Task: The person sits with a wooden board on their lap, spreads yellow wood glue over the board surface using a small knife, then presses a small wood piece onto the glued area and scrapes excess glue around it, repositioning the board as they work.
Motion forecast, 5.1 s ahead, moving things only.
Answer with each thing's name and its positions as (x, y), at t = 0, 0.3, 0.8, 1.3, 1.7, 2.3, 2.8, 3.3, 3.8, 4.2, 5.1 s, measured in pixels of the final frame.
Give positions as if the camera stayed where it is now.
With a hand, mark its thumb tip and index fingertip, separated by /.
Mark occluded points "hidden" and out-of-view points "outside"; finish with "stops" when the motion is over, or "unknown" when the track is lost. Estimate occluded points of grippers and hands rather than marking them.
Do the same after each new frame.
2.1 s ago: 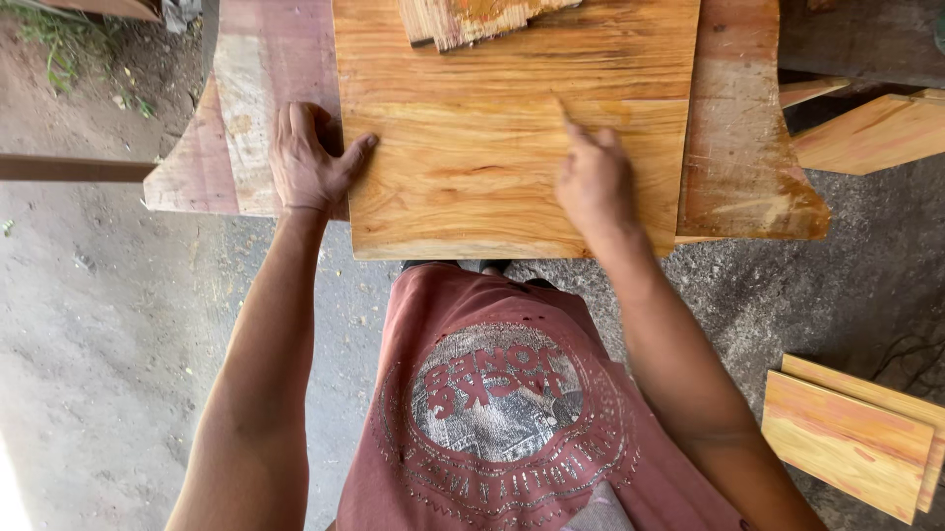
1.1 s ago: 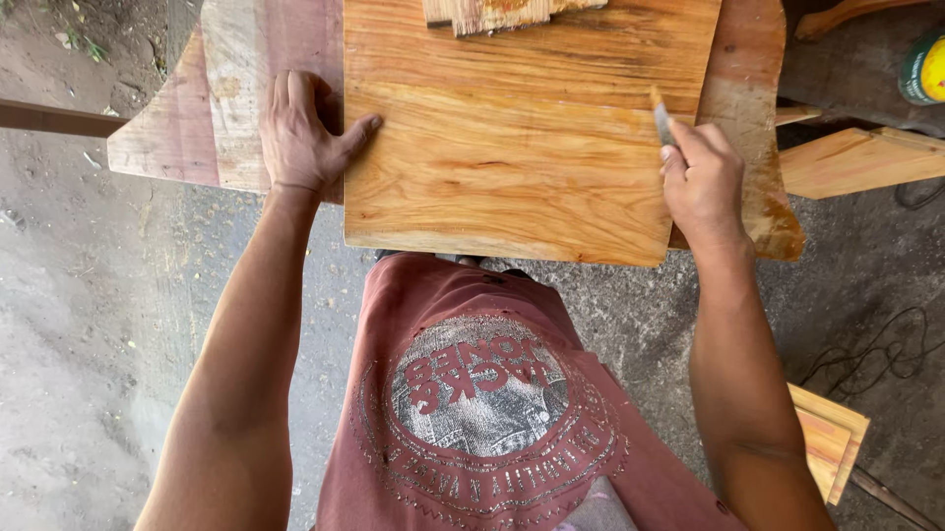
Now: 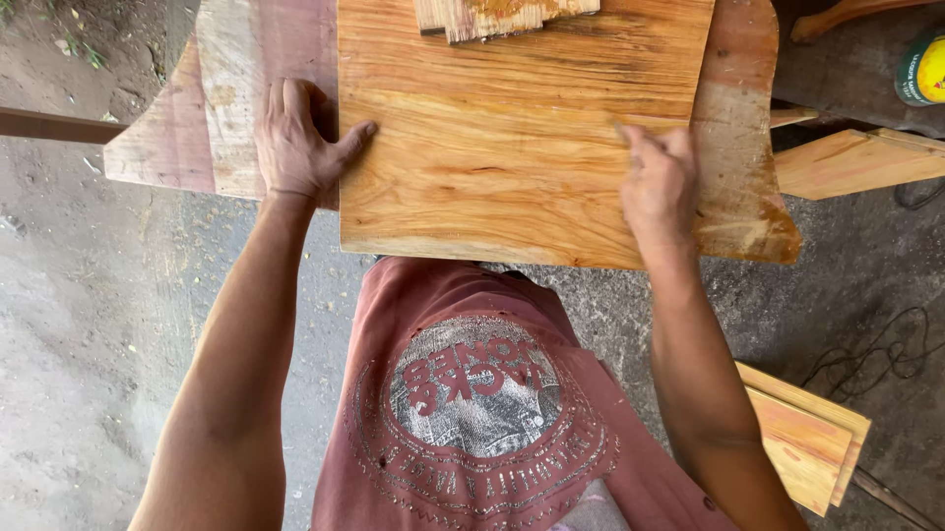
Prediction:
small knife: (629, 139) (631, 133) (607, 127) (613, 132) (590, 124) (670, 129) (619, 129) (651, 123) (663, 151) (582, 140) (648, 139)
right hand: (623, 152)/(614, 131) (621, 160)/(619, 133) (624, 146)/(614, 125) (619, 161)/(611, 130) (605, 149)/(605, 120) (665, 149)/(661, 126) (643, 139)/(628, 127) (659, 142)/(643, 128) (664, 176)/(671, 148) (595, 165)/(602, 141) (632, 156)/(636, 131)

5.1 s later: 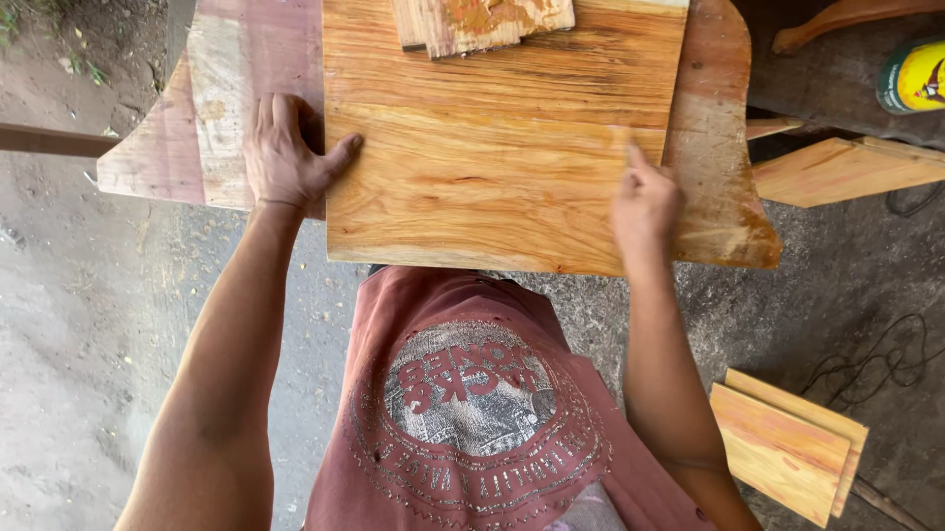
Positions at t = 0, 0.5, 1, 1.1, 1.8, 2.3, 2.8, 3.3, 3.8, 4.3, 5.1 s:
small knife: (632, 150) (633, 148) (651, 151) (622, 148) (568, 127) (572, 137) (574, 145) (575, 135) (571, 119) (526, 130) (562, 122)
right hand: (617, 167)/(620, 143) (618, 169)/(618, 142) (625, 171)/(635, 133) (605, 172)/(618, 130) (589, 145)/(574, 124) (570, 165)/(574, 140) (560, 166)/(561, 136) (565, 161)/(565, 132) (571, 152)/(569, 118) (551, 150)/(535, 130) (572, 139)/(562, 120)

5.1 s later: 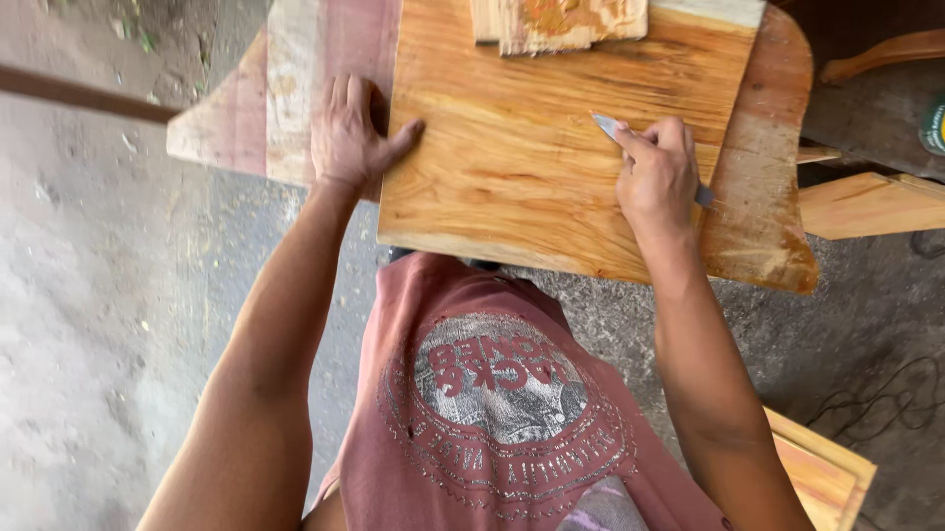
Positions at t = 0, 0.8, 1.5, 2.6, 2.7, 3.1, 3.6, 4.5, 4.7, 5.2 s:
small knife: (616, 131) (544, 132) (599, 167) (571, 156) (604, 155) (558, 150) (531, 142) (536, 148) (568, 154) (530, 146)
left hand: (421, 121)/(373, 104) (427, 139)/(393, 116) (430, 148)/(401, 122) (434, 150)/(405, 124) stops
right hand: (623, 149)/(616, 129) (528, 160)/(543, 144) (581, 179)/(591, 156) (567, 180)/(578, 146) (587, 173)/(601, 144) (536, 170)/(552, 141) (543, 166)/(537, 141) (543, 172)/(548, 150) (556, 174)/(566, 153) (517, 168)/(528, 148)

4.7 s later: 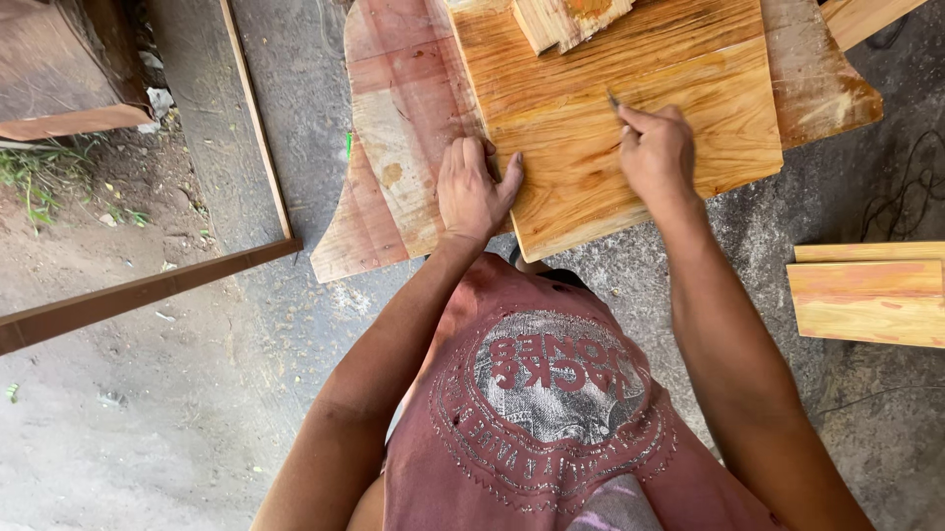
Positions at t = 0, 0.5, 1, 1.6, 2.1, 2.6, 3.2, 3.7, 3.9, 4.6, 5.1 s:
small knife: (617, 108) (583, 117) (564, 120) (597, 114) (559, 124) (586, 109) (500, 134) (706, 162) (716, 219) (757, 208) (762, 93)
left hand: (517, 155)/(486, 154) (518, 156)/(488, 155) (515, 157)/(485, 158) (514, 154)/(485, 155) (514, 152)/(486, 154) (506, 150)/(485, 155) (493, 144)/(482, 159) (514, 159)/(484, 162) (507, 162)/(473, 164) (449, 154)/(434, 153) (532, 119)/(520, 142)
right hand: (614, 130)/(614, 108) (581, 142)/(581, 120) (569, 149)/(570, 128) (591, 131)/(585, 113) (587, 138)/(577, 114) (576, 139)/(568, 113) (533, 146)/(522, 115) (702, 185)/(709, 156) (707, 234)/(719, 210) (752, 219)/(758, 204) (773, 114)/(772, 95)

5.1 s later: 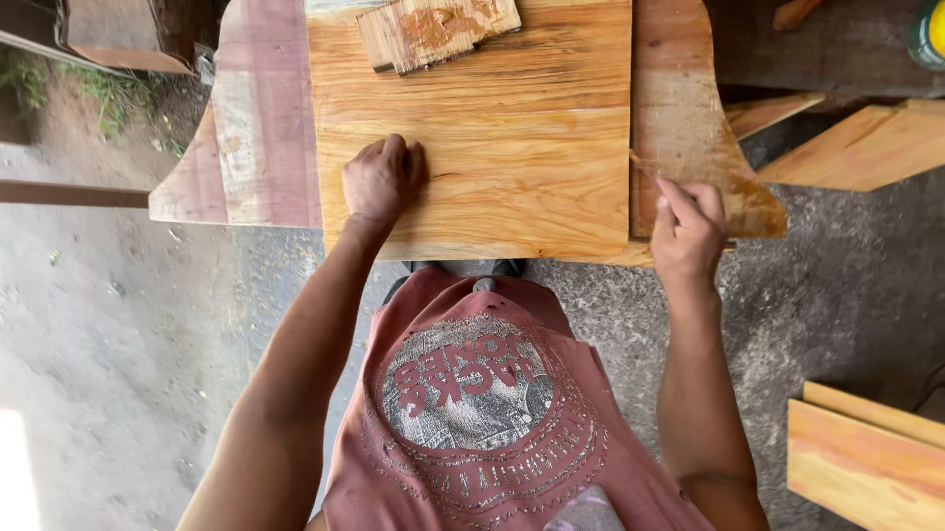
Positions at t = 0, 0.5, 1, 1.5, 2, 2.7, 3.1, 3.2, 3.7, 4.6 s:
small knife: (653, 174) (584, 122) (592, 128) (601, 121) (606, 127) (577, 135) (569, 134) (638, 116) (545, 123) (580, 140)
left hand: (411, 140)/(396, 158) (417, 144)/(403, 160) (417, 146)/(404, 161) (417, 145)/(405, 161) (418, 145)/(404, 160) (419, 144)/(405, 158) (420, 144)/(406, 159) (421, 143)/(408, 157) (424, 142)/(410, 156) (437, 174)/(424, 170)
right hand: (662, 200)/(662, 179) (612, 134)/(592, 120) (615, 134)/(597, 123) (617, 134)/(605, 118) (623, 140)/(610, 125) (607, 153)/(593, 132) (589, 147)/(580, 126) (630, 139)/(620, 119) (568, 135)/(551, 121) (584, 159)/(582, 133)

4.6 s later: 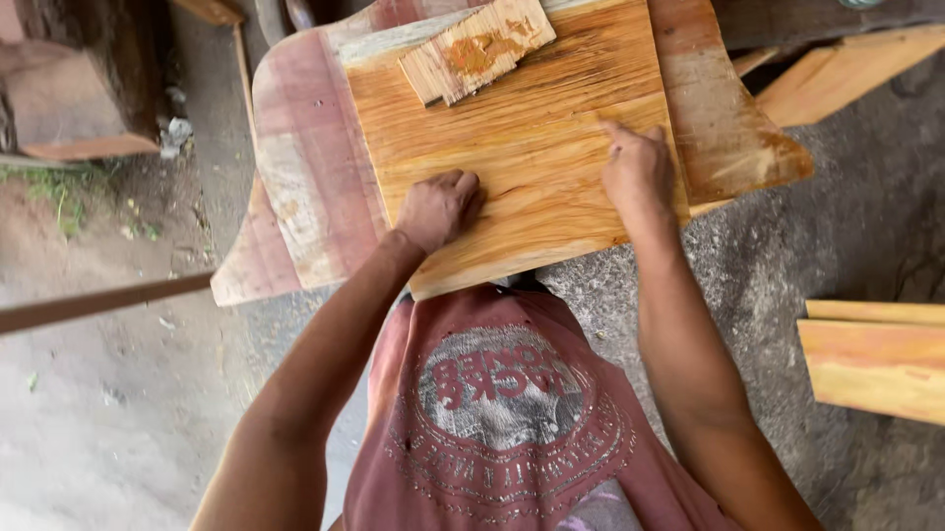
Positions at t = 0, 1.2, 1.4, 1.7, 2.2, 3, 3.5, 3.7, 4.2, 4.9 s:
small knife: (608, 130) (600, 150) (565, 154) (605, 136) (538, 146) (548, 157) (493, 155) (524, 147) (453, 169) (499, 161)
left hand: (484, 190)/(470, 190) (498, 201)/(486, 196) (497, 203)/(485, 197) (496, 202)/(484, 197) (497, 201)/(484, 195) (416, 238)/(403, 222) stops
right hand: (617, 146)/(608, 123) (588, 168)/(585, 142) (582, 169)/(583, 142) (599, 159)/(600, 132) (566, 161)/(565, 138) (555, 176)/(551, 145) (513, 166)/(497, 153) (533, 165)/(521, 147) (458, 193)/(461, 175) (490, 182)/(484, 163)

